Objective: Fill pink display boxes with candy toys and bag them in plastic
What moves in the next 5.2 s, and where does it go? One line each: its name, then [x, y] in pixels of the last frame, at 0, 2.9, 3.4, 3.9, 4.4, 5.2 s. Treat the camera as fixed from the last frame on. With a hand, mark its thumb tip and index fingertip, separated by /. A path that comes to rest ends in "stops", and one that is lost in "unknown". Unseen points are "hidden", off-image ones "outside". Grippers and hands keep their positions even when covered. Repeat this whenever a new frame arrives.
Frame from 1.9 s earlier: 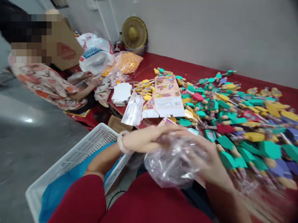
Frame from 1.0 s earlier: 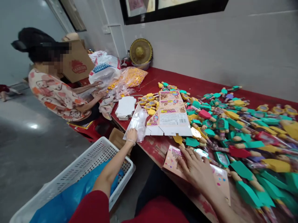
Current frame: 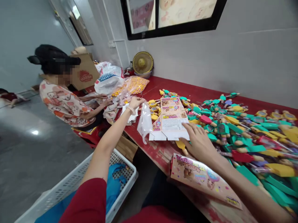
filled pink display box: [203, 178] hidden hidden [218, 184] [210, 182] [210, 182]
clear plastic wrapping bag: [144, 121] hidden hidden [234, 188] [221, 179] [208, 181]

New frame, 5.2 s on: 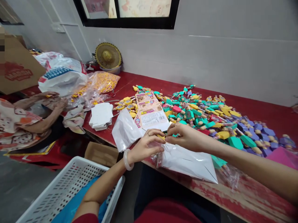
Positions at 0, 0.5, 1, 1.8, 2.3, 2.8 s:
filled pink display box: [188, 163] [188, 163] [188, 163] [188, 163] [186, 158] [169, 174]
clear plastic wrapping bag: [188, 163] [186, 164] [185, 163] [192, 157] [193, 159] [179, 176]
left hand: [164, 151]/[165, 145] [160, 142]/[160, 146] [163, 145]/[161, 145] [157, 138]/[158, 140] [159, 137]/[155, 139] [135, 170]/[130, 177]
right hand: [164, 138]/[169, 143] [161, 149]/[166, 151] [159, 146]/[164, 148] unknown

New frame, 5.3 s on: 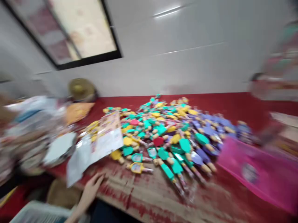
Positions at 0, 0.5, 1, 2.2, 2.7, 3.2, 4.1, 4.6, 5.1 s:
pink display box with large lid: [107, 136] [110, 136] [106, 137] [125, 120] [115, 120] [102, 120] [74, 155] [91, 155] [93, 154]
flat pink box blank: hidden hidden hidden [91, 126] [125, 114] [89, 126] stops
left hand: [108, 169]/[110, 166] [106, 164]/[104, 146] unknown

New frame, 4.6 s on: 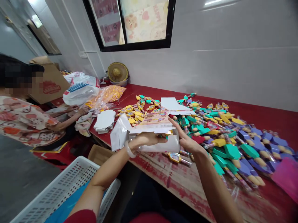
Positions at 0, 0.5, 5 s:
pink display box with large lid: [154, 131] [156, 131] [166, 131]
right hand: [172, 138]/[166, 121] [170, 128]/[176, 124] [144, 154]/[146, 152]

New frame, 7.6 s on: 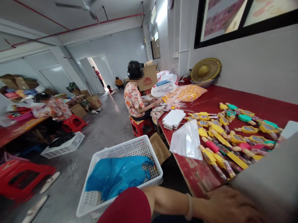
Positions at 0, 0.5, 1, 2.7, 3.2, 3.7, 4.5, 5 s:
pink display box with large lid: hidden [255, 184] [216, 168] [238, 167] [246, 167] [253, 172] [248, 162] [249, 164]
brown cardboard insert: hidden hidden [248, 209] [248, 200] stops
yellow candy toy: hidden hidden outside [209, 167] [208, 168] [211, 169] [239, 199] hidden
yellow candy toy: hidden hidden hidden hidden outside outside [213, 200] [216, 201]

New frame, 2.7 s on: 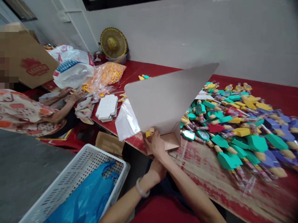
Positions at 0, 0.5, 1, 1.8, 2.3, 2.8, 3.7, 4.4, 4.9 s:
pink display box with large lid: [161, 121] [159, 121] [162, 122] [161, 116] [161, 118] [160, 119] [160, 118] [151, 122] [159, 122]
yellow candy toy: [149, 133] [148, 135] [149, 135] [167, 141] hidden hidden hidden [143, 137] [147, 138]
yellow candy toy: hidden [187, 120] [184, 120] [157, 157] [158, 156] [156, 155] [152, 152] [148, 145] [148, 145]
yellow candy toy: hidden hidden hidden hidden hidden hidden [184, 117] [184, 117] [207, 125]
left hand: [166, 164]/[169, 160] [150, 129]/[148, 128] [148, 128]/[147, 131] [162, 144]/[169, 139] [155, 138]/[156, 136] [148, 145]/[151, 144] [150, 139]/[150, 136] [140, 131]/[138, 134] [147, 133]/[143, 131]
right hand: [147, 139]/[152, 135] [146, 139]/[150, 135] [181, 122]/[180, 117] [160, 165]/[157, 157] [164, 168]/[160, 159] [160, 163]/[158, 159] [156, 154]/[156, 154] [182, 119]/[182, 118] [191, 129]/[199, 122]

